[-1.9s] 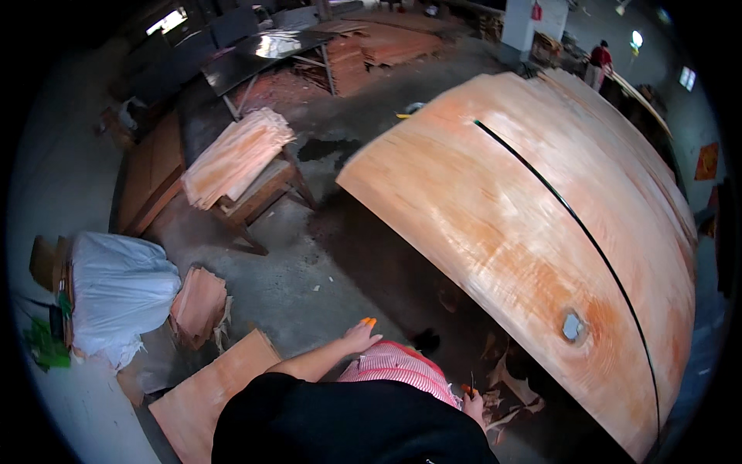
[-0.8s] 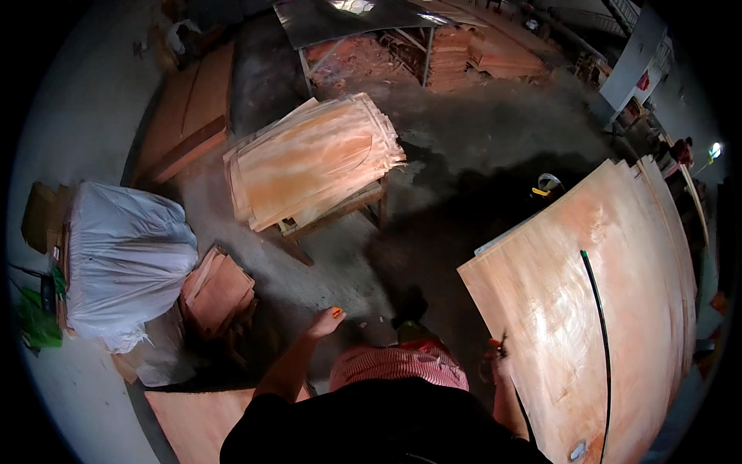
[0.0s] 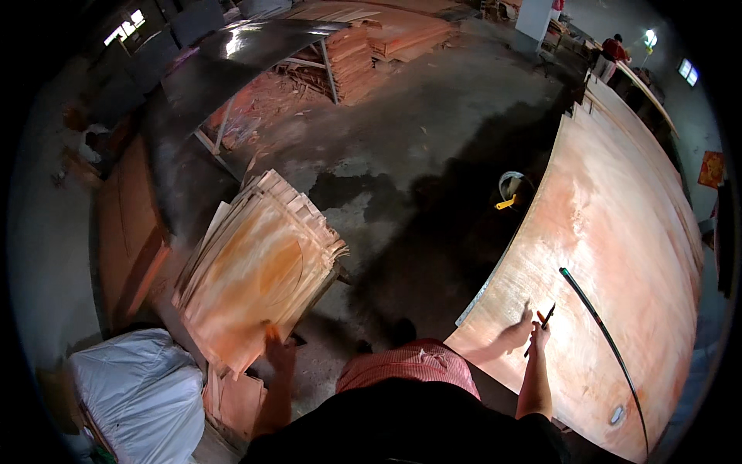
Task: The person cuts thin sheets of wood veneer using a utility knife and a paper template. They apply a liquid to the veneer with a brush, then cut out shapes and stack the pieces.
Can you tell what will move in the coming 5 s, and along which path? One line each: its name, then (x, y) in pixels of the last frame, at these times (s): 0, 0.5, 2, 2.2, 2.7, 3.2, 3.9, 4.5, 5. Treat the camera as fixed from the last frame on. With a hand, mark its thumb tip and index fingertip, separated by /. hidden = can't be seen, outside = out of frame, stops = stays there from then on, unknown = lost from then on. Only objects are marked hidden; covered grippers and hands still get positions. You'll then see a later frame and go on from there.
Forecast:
utility knife: (546, 319) (519, 373) (566, 395) (570, 421) (585, 390) (621, 317) (577, 446) outside outside
long black rod with green tip: (614, 350) (614, 350) (576, 407) (590, 420) (631, 406) (651, 349) (632, 271) stops
veneer sheet with leaf-shaped cutout: (255, 278) (256, 278) (407, 384) (444, 362) (487, 325) (540, 362) (587, 394) (620, 415) hidden
left hand: (294, 341)/(280, 328) (259, 341)/(249, 322) (421, 361)/(418, 357) (461, 331)/(458, 331) (506, 307)/(497, 303) (546, 304)/(538, 300) (610, 358)/(607, 358) (616, 429)/(612, 428) outside
right hand: (536, 326)/(540, 315) (508, 378)/(509, 370) (563, 396)/(560, 397) (570, 415)/(566, 415) (586, 387)/(586, 388) (618, 320)/(620, 315) (574, 449)/(573, 445) outside outside

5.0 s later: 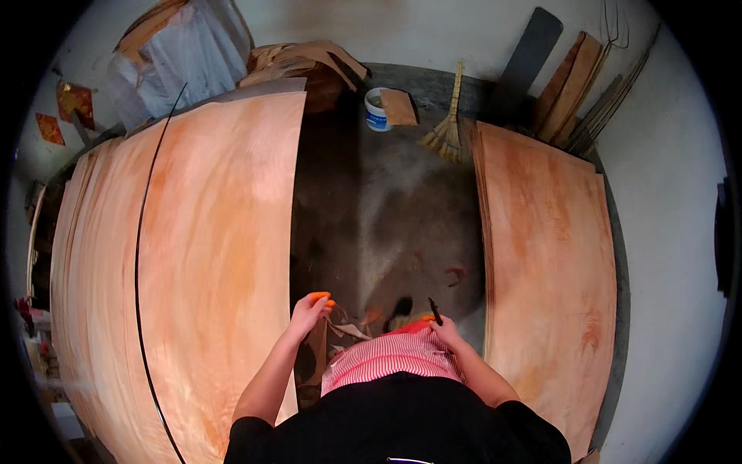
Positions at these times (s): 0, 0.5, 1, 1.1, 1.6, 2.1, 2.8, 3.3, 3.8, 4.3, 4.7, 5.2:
utility knife: (436, 312) (452, 194) (427, 142) (429, 138) (434, 135) (454, 145) (454, 139) (453, 140) (453, 141) (453, 145) (454, 148) (436, 125)
small square veneer piece: (399, 107) (399, 107) (399, 107) (399, 107) (399, 107) (399, 107) (392, 111) (404, 104) (386, 100) stops
left hand: (324, 300)/(328, 297) (334, 203)/(331, 206) (347, 158)/(342, 165) (350, 141)/(344, 147) (382, 109)/(378, 110) (392, 122)/(387, 119) (389, 121)/(388, 121) (400, 114)/(401, 116) (361, 107)/(359, 108) (373, 126)/(367, 125) (399, 145)/(396, 150) (383, 141)/(378, 148)
right hand: (431, 321)/(429, 319) (449, 203)/(446, 204) (427, 144)/(427, 148) (428, 140)/(428, 144) (433, 134)/(434, 136) (458, 144)/(454, 144) (458, 140)/(452, 137) (457, 141)/(451, 138) (457, 142)/(452, 140) (456, 145)/(452, 144) (456, 147)/(457, 149) (438, 127)/(436, 128)

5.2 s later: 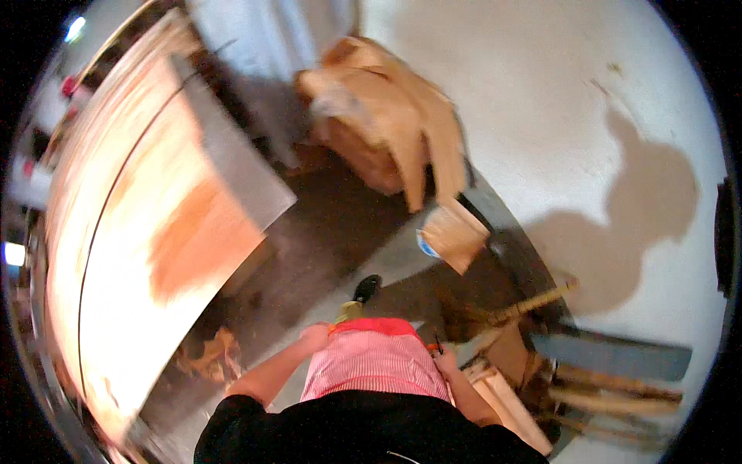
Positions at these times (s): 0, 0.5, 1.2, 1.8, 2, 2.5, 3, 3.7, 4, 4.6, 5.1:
utility knife: (438, 346) (365, 357) (255, 359) (164, 387) (146, 386) (142, 392) (126, 381) (121, 403) (112, 370) (118, 394) (129, 393)
veneer sheet with leaf-shaped cutout: hidden (100, 388) (100, 388) (100, 388) (100, 388) (101, 391) (110, 398) (110, 407) (112, 401) stops
left hand: (336, 337)/(331, 331) (306, 400)/(301, 394) (220, 439)/(220, 436) (175, 440)/(178, 437) (153, 432)/(155, 430) (120, 406)/(114, 405) (118, 406)/(111, 400) (128, 412)/(119, 404) (119, 402)/(111, 395) (110, 393)/(105, 388) (111, 393)/(105, 387)
right hand: (434, 352)/(436, 347) (425, 365)/(432, 359) (258, 365)/(261, 362) (167, 390)/(169, 390) (149, 390)/(151, 390) (144, 398)/(146, 396) (128, 387)/(131, 385) (121, 402)/(118, 399) (115, 378)/(115, 373) (123, 402)/(124, 400) (128, 393)/(129, 391)

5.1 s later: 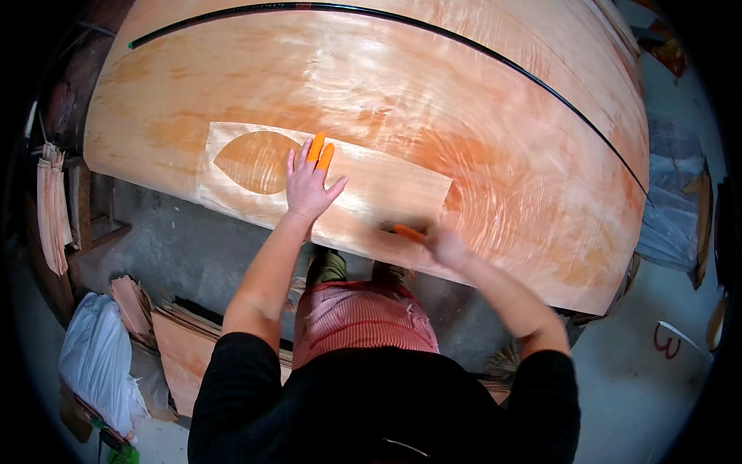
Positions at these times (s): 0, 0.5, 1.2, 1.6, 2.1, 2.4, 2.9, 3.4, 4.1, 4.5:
utility knife: (403, 232) (391, 182) (415, 176) (426, 250) (450, 180) (464, 178) (405, 336) (351, 363) (255, 340) (143, 280)
veneer sheet with leaf-shaped cutout: (325, 191) (306, 186) (307, 197) (335, 201) (351, 199) (335, 216) (280, 266) (220, 368) (113, 372) (42, 316)
left hand: (345, 177)/(334, 147) (349, 181)/(334, 148) (370, 189)/(376, 163) (369, 191)/(376, 164) (367, 193)/(375, 165) (364, 190)/(349, 151) (310, 216)/(302, 194) (257, 292)/(253, 289) (143, 298)/(147, 296) (84, 271)/(89, 270)
right hand: (428, 246)/(432, 244) (425, 186)/(422, 181) (436, 192)/(438, 189) (419, 269)/(424, 264) (446, 193)/(452, 193) (454, 190)/(462, 187) (398, 330)/(402, 327) (351, 364)/(346, 359) (256, 346)/(253, 337) (147, 287)/(142, 277)

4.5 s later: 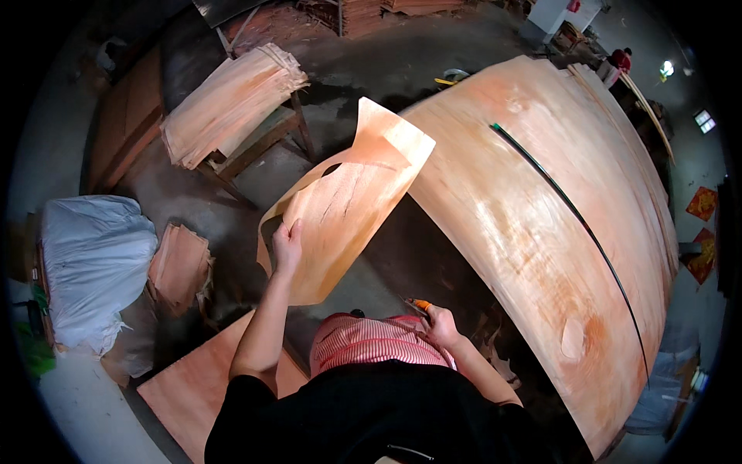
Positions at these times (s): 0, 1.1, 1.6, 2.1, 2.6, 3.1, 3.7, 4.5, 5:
utility knife: (419, 309) (360, 155) (368, 158) (382, 164) (326, 228) (337, 274) (397, 370) (584, 451) hidden
veneer sheet with leaf-shaped cutout: (339, 209) (224, 53) (235, 84) (269, 13) (269, 13) hidden hidden hidden hidden
left hand: (304, 222)/(303, 227) (202, 93)/(198, 98) (201, 88)/(192, 90) (295, 80)/(299, 80) (312, 132)/(318, 134) (333, 185)/(339, 187) (433, 291)/(435, 290) (529, 348)/(527, 345) (529, 365)/(527, 359)
right hand: (423, 318)/(420, 305) (356, 157)/(360, 157) (364, 161)/(368, 161) (376, 166)/(382, 166) (319, 228)/(328, 228) (329, 276)/(339, 274) (393, 369)/(397, 367) (585, 440)/(581, 442) unknown

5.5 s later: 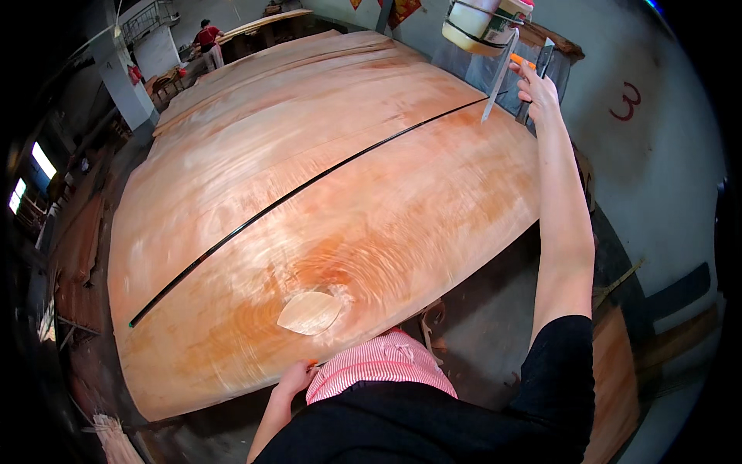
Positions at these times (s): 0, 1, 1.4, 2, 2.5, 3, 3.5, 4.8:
utility knife: (537, 77) (529, 79) (518, 154) (466, 273) (373, 316) (357, 304) (370, 316) (330, 296)
white tape strip: (499, 81) (498, 110) (487, 167) (457, 322) (380, 358) (366, 343) (367, 331) (326, 303)
left hand: (318, 369)/(315, 365) (314, 374)/(313, 371) (313, 374)/(311, 373) (328, 335)/(322, 315) (343, 337)/(338, 314) (349, 333)/(344, 309) (353, 336)/(350, 311) (310, 318)/(308, 311)
right hand: (525, 62)/(518, 63) (520, 65)/(512, 72) (504, 139)/(497, 137) (460, 273)/(459, 276) (364, 327)/(365, 328) (356, 313)/(363, 307) (370, 330)/(374, 326) (332, 308)/(339, 306)

